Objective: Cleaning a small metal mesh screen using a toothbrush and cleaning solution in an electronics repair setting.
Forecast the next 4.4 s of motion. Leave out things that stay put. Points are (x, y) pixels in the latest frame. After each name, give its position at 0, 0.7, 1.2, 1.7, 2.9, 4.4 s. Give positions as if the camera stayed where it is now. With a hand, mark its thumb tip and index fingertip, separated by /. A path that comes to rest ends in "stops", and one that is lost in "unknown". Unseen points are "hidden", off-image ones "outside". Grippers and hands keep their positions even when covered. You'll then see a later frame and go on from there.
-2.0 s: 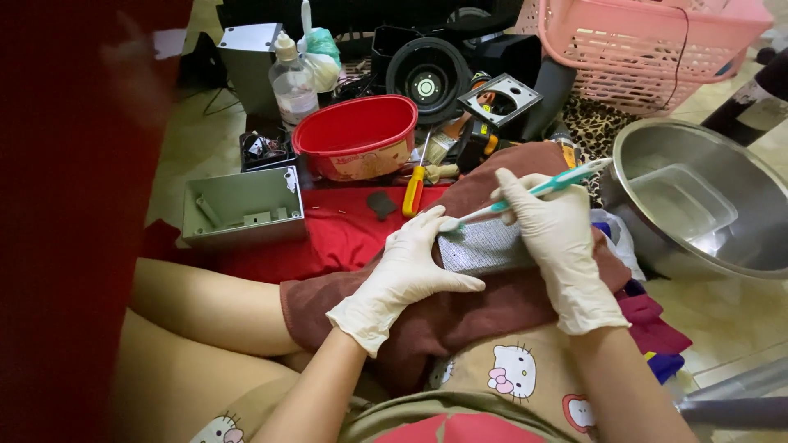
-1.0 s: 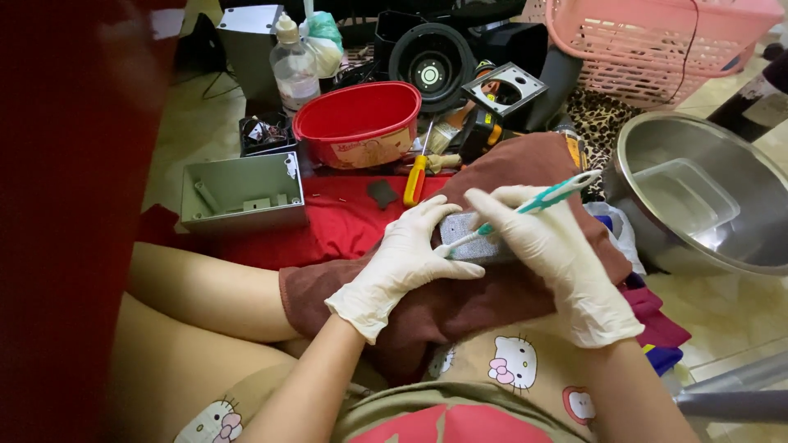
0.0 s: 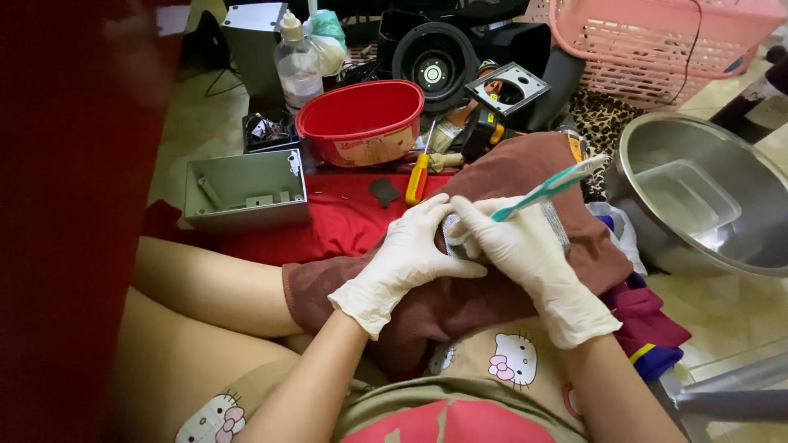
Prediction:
teal and white toothbrush: (523, 204) (546, 200) (551, 205) (613, 202) (571, 197) (623, 203)
right hand: (451, 203)/(454, 233) (470, 193)/(468, 225) (469, 199)/(474, 231) (534, 172)/(507, 197) (551, 186)/(530, 182) (665, 186)/(645, 192)

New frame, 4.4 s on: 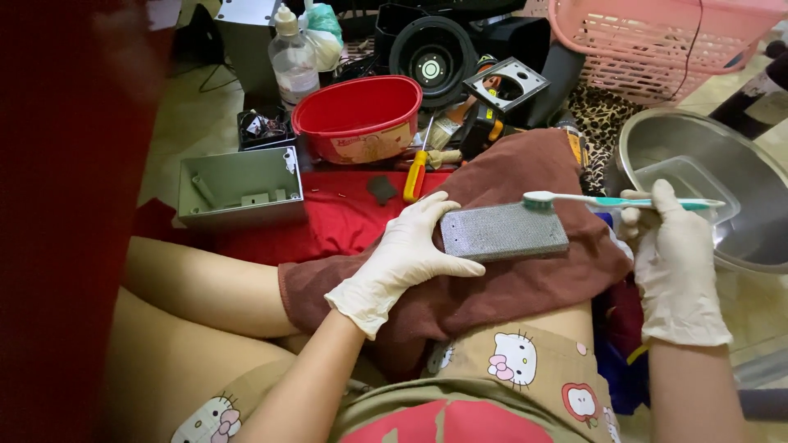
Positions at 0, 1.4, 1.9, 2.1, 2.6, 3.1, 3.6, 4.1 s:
teal and white toothbrush: (622, 202) (618, 204) (564, 148) (521, 139) (475, 175) (475, 181) (470, 175) (470, 183)
right hand: (664, 185)/(644, 191) (659, 188)/(631, 194) (598, 115)/(586, 131) (535, 95)/(529, 111) (472, 131)/(470, 154) (469, 142)/(470, 159) (465, 136)/(465, 154) (465, 141)/(467, 163)

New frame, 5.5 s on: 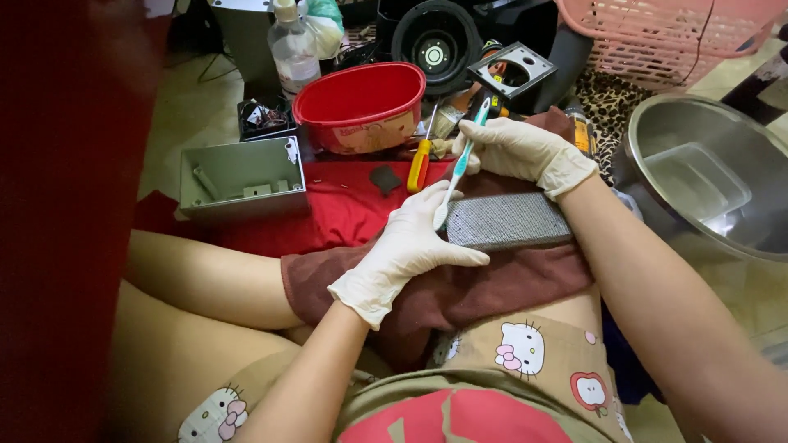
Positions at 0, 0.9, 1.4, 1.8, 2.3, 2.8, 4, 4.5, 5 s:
teal and white toothbrush: (462, 164) (468, 166) (459, 159) (476, 162) (463, 154) (466, 152) (475, 163) (462, 152) (484, 164)
right hand: (458, 121)/(460, 142) (459, 119)/(469, 147) (461, 112)/(451, 138) (462, 118)/(465, 132) (464, 107)/(461, 131) (469, 100)/(462, 132) (461, 118)/(463, 136) (463, 104)/(459, 131) (460, 123)/(475, 147)

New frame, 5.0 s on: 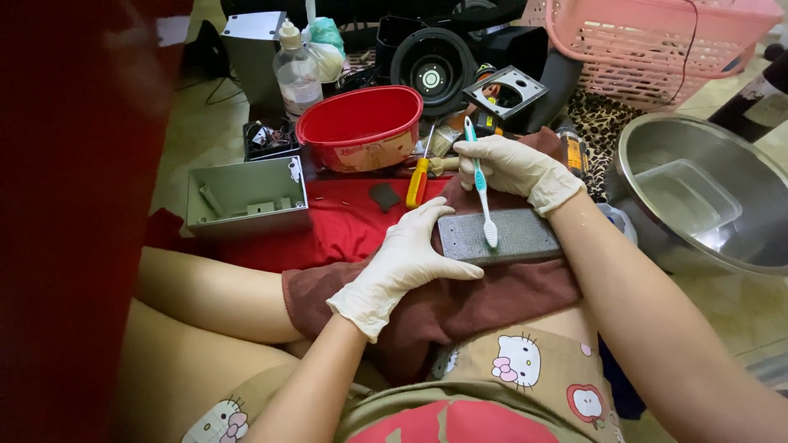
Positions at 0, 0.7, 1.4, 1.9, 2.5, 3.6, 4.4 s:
teal and white toothbrush: (480, 182) (465, 165) (569, 162) (555, 187) (531, 196) (558, 204) (530, 208)
right hand: (456, 143)/(470, 166) (464, 122)/(466, 142) (582, 121)/(574, 138) (570, 151)/(557, 175) (555, 157)/(537, 182) (582, 178)/(610, 162) (549, 182)/(571, 165)

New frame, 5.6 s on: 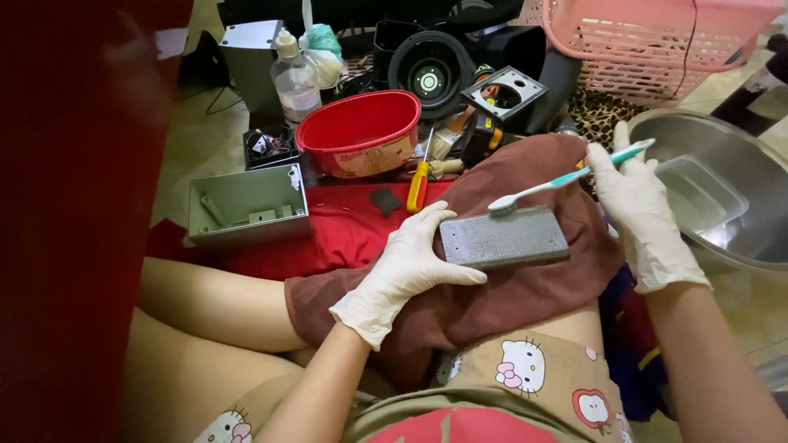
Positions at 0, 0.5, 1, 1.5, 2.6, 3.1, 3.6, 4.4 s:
teal and white toothbrush: (571, 176) (527, 215) (552, 203) (517, 209) (533, 211) (545, 201) (530, 198) (548, 194)
right hand: (592, 150)/(623, 128) (548, 184)/(567, 161) (580, 174)/(602, 157) (534, 180)/(553, 156) (555, 186)/(574, 156) (571, 176)/(595, 152) (551, 169)/(575, 140) (573, 168)/(597, 147)

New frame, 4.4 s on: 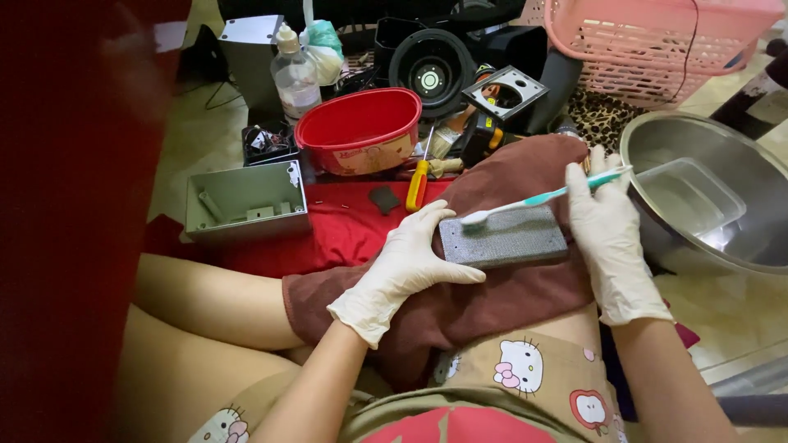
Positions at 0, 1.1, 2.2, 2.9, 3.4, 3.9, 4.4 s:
teal and white toothbrush: (547, 196) (584, 192) (557, 217) (549, 208) (551, 223) (613, 207) (603, 195)
gray rectangular metal mesh screen: (501, 237) (503, 235) (500, 240) (501, 236) (502, 236) (506, 235) (484, 245)
left hand: (480, 282)/(455, 216) (473, 283)/(453, 213) (471, 286)/(452, 217) (472, 282)/(453, 215) (474, 282)/(453, 214) (506, 277)/(507, 199) (498, 276)/(472, 221)
right hand: (572, 170)/(596, 150) (608, 166)/(640, 139) (583, 196)/(598, 179) (574, 185)/(580, 172) (574, 201)/(584, 179) (649, 177)/(628, 186) (641, 163)/(621, 177)

